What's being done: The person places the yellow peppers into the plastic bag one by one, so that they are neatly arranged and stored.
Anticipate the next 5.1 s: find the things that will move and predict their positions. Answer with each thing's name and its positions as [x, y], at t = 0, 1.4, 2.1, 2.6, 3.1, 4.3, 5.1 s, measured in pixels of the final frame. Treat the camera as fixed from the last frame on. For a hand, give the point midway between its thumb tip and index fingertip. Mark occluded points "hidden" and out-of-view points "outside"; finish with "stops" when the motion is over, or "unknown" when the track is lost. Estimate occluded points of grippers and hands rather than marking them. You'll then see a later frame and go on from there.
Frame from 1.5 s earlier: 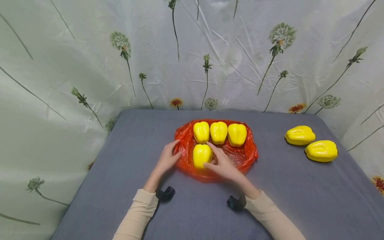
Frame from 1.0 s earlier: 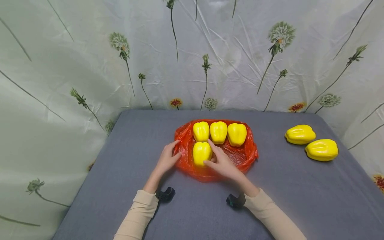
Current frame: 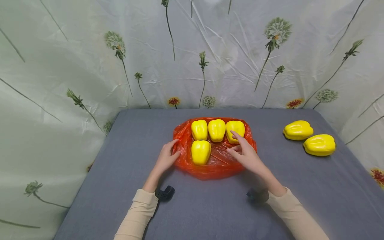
right hand: [227, 141] [304, 132] [329, 138] [331, 144] [327, 142] [322, 142] [323, 137]

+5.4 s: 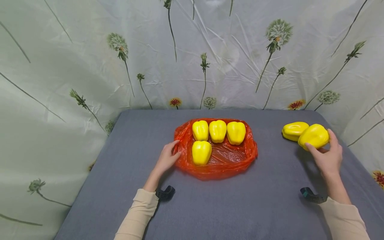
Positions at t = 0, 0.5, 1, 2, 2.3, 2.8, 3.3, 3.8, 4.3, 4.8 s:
yellow bell pepper: [314, 137] [303, 135] [288, 134] [251, 140] [238, 146] [224, 156] stops
right hand: [320, 137] [308, 135] [291, 134] [253, 140] [239, 146] [222, 156] [220, 156] [222, 154] [225, 153] [239, 148]

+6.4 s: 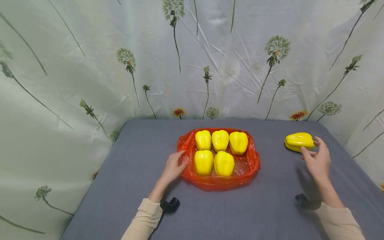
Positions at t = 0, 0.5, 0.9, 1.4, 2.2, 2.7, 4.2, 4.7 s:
yellow bell pepper: [299, 142] [299, 142] [299, 141] [295, 138] [291, 136] [286, 136] [262, 146] [248, 154]
right hand: [311, 142] [318, 145] [311, 145] [306, 137] [297, 133] [294, 133] [267, 146] [252, 153]

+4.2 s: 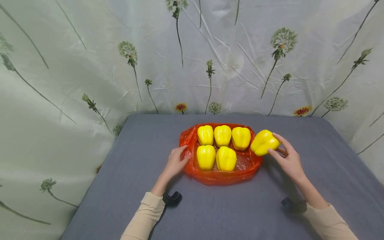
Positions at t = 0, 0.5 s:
yellow bell pepper: [265, 143] [251, 150]
right hand: [270, 143] [255, 150]

